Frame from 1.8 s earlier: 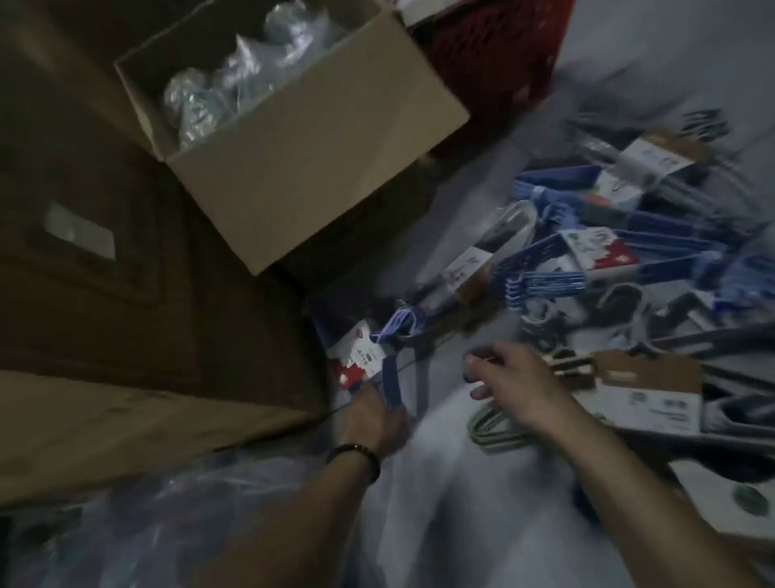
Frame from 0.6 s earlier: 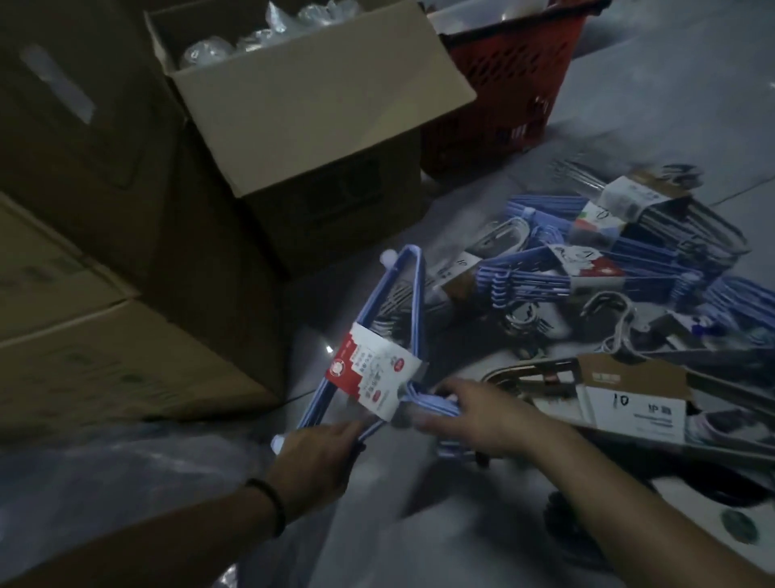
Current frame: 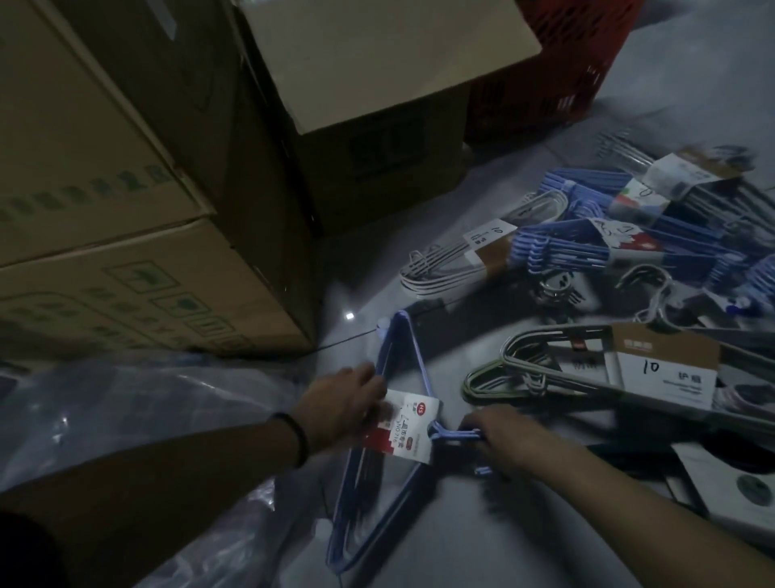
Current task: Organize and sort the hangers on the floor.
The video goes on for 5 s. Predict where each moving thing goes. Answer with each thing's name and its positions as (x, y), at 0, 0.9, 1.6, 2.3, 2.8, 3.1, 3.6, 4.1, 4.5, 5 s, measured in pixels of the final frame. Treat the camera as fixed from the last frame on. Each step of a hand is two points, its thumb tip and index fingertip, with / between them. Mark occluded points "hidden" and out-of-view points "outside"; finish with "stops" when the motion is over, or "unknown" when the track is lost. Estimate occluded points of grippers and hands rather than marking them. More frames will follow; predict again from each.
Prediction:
blue hanger bundle with red and white label: (387, 430) hidden (397, 403) (397, 403) (397, 403) (397, 403) (397, 403) (397, 403) hidden hidden
blue hanger bundle with red and white label: (618, 249) (618, 249) (638, 233) (655, 180) (531, 217) (489, 242) (469, 297) (389, 397) (385, 424) (392, 331)
left hand: (384, 419)/(377, 397) (553, 252)/(548, 220) (572, 215)/(567, 204) (570, 220)/(558, 199) (520, 202)/(522, 206) (498, 252)/(482, 211) (460, 274)/(459, 245) (383, 328)/(383, 326) (375, 351)/(370, 332) (412, 298)/(399, 269)
right hand: (473, 443)/(465, 437) (583, 289)/(589, 279) (620, 296)/(623, 290) (676, 173)/(643, 184) (553, 212)/(544, 209) (570, 185)/(513, 216) (553, 274)/(521, 250) (473, 407)/(455, 386) (469, 443)/(468, 439) (465, 431)/(460, 407)

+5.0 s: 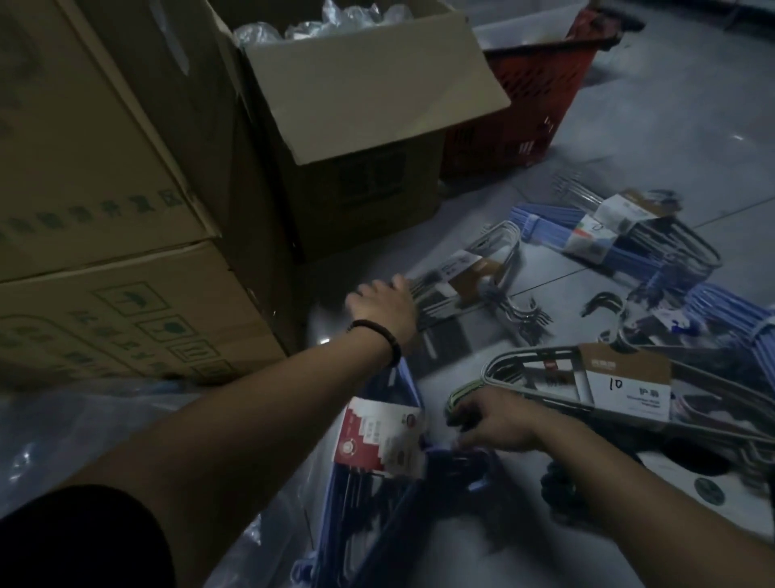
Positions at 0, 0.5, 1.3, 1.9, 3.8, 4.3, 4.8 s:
blue hanger bundle with red and white label marked 6.5: (745, 321) (745, 321) outside outside (379, 427) (363, 384) (363, 384)
left hand: (403, 318)/(389, 291) (509, 329)/(496, 331) unknown
right hand: (456, 445)/(450, 423) (585, 280)/(587, 279) (689, 284)/(720, 279) (672, 289)/(682, 254) (491, 465)/(460, 432) (494, 388)/(500, 395) (626, 428)/(643, 423)

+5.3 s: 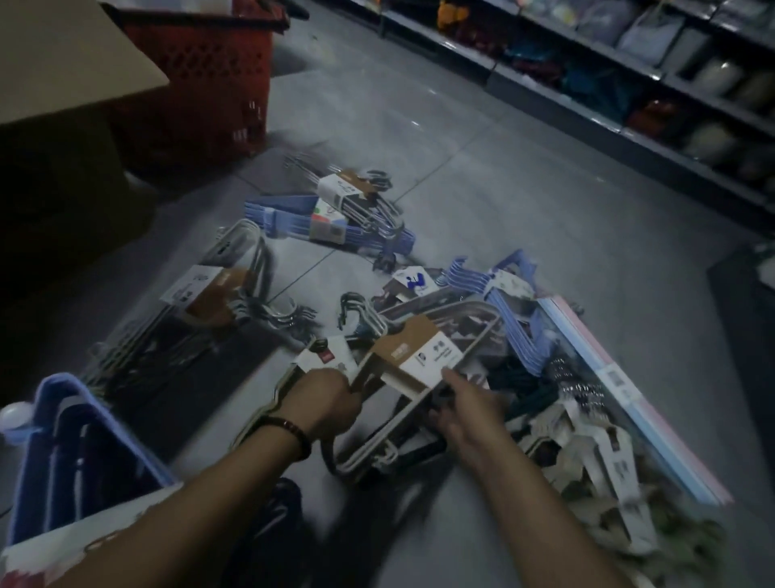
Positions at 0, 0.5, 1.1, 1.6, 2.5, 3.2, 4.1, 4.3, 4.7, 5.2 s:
gray shoulder-pad hanger bundle with brown and white label: (418, 358) (482, 429) (516, 492) outside outside outside stops
pink and pale blue hanger bundle: (620, 386) (620, 386) (620, 386) (620, 386) (620, 386) (620, 386) (736, 451) (739, 459) outside outside
left hand: (365, 385)/(342, 397) (432, 508)/(421, 541) (513, 511)/(503, 511) (501, 582)/outside outside (483, 567)/(477, 520) (556, 534)/(582, 484) (545, 538)/(580, 490) (560, 548)/(581, 524) (729, 444)/(712, 457)
right hand: (434, 368)/(442, 381) (509, 433)/(498, 439) (560, 474)/(539, 473) (612, 563)/(586, 564) outside (585, 554)/(587, 548) (677, 507)/(694, 481) (703, 507)/(701, 486) outside outside

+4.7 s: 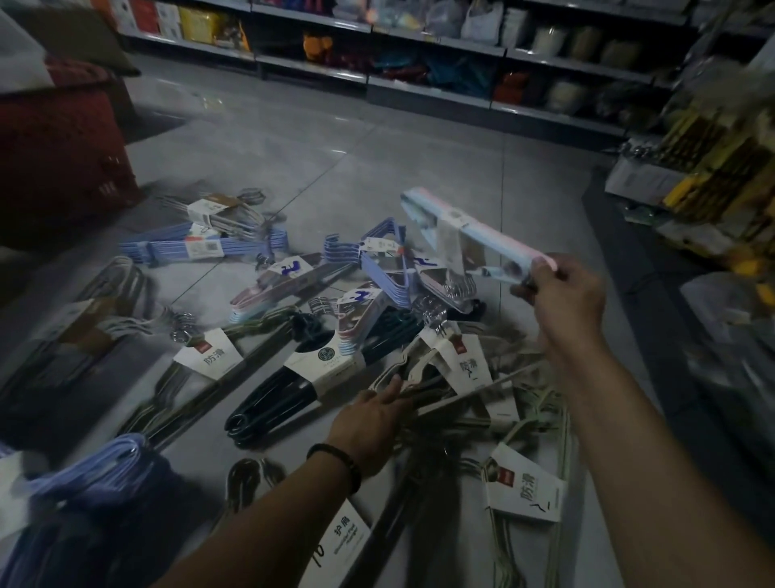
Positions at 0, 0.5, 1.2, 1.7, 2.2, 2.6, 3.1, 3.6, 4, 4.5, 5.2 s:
pink and pale blue hanger bundle: (466, 240) (433, 313) (427, 379) (481, 486) (481, 563) outside outside (462, 578) stops
light green hanger bundle with white label: (524, 485) (524, 485) (530, 500) (540, 484) (587, 465) (585, 475) stops
pink and pale blue hanger bundle: (360, 309) (360, 309) (360, 309) (360, 309) (360, 309) (360, 309) (360, 309) (360, 309) (358, 310) (351, 298) (344, 306)
left hand: (400, 426)/(418, 404) (416, 276)/(441, 299) (410, 368)/(411, 368) (462, 462)/(463, 457) (466, 532)/(463, 526) (466, 566)/(453, 573) (447, 556)/(427, 548) (350, 464)/(339, 442) (342, 470)/(343, 436) (348, 463)/(342, 444) (305, 300)/(341, 302)
right hand: (540, 260)/(531, 258) (483, 413)/(484, 410) (504, 524)/(528, 500) outside/(532, 571) outside (516, 578)/outside (486, 572)/(491, 577) (420, 411)/(424, 410) (335, 356)/(342, 316) (338, 318)/(347, 310) (412, 390)/(395, 368)

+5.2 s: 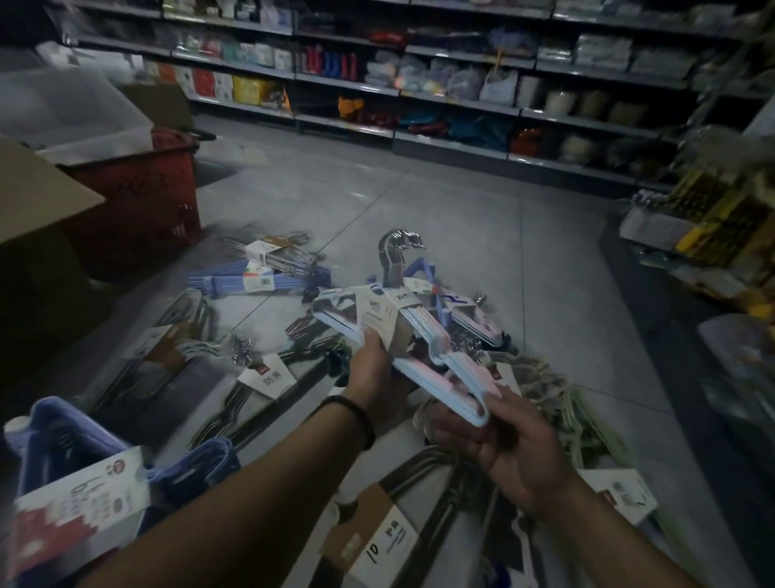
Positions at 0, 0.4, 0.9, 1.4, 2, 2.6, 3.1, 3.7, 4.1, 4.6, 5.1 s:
pink and pale blue hanger bundle: (397, 333) (433, 344) (493, 416) (504, 551) outside outside outside (512, 525) stops
pink and pale blue hanger bundle: (469, 315) (469, 315) (469, 315) (469, 315) (469, 315) (469, 315) (469, 315) (469, 315) (469, 313) (469, 316) (490, 312)
left hand: (372, 327)/(399, 330) (421, 347)/(422, 339) (458, 389)/(486, 396) (500, 519)/(504, 515) (506, 546)/(503, 504) (509, 545)/(503, 522) (506, 507)/(497, 504) (455, 435)/(424, 404) (440, 443)/(421, 407) (441, 442)/(422, 410) (441, 453)/(421, 410)
right hand: (474, 396)/(454, 382) (554, 330)/(515, 349) (561, 444)/(594, 455) (585, 563)/(585, 563) outside outside (541, 524)/(548, 527) (507, 345)/(502, 332) (493, 354)/(495, 333) (493, 343)/(492, 330) (531, 338)/(530, 338)

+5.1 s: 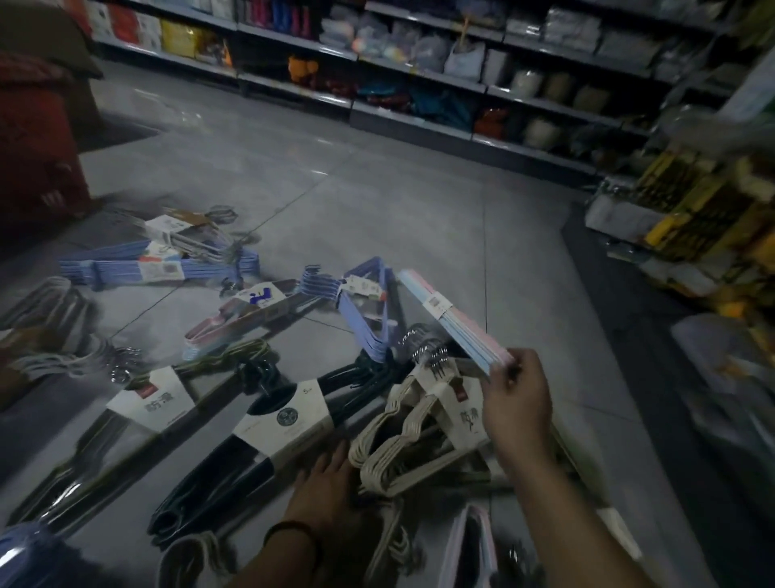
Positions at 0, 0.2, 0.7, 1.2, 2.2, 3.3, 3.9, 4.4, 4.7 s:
pink and pale blue hanger bundle: (448, 318) (457, 327) (355, 349) (500, 511) outside outside hidden hidden hidden
gray hanger bundle with brown and white label: (27, 339) (27, 339) (27, 339) (27, 339) (27, 339) (27, 339) (27, 339) (24, 370) (22, 355)
left hand: (382, 501)/(360, 439) (365, 496)/(356, 487) (371, 333)/(382, 353) (490, 494)/(497, 518) outside (158, 509)/(162, 488) (1, 414)/outside outside outside
right hand: (500, 357)/(499, 356) (515, 397)/(517, 388) (427, 550)/(422, 532) (629, 506)/(623, 476) outside (315, 550)/(321, 540) (162, 481)/(191, 445) (157, 542)/(186, 478) (183, 480)/(183, 471)

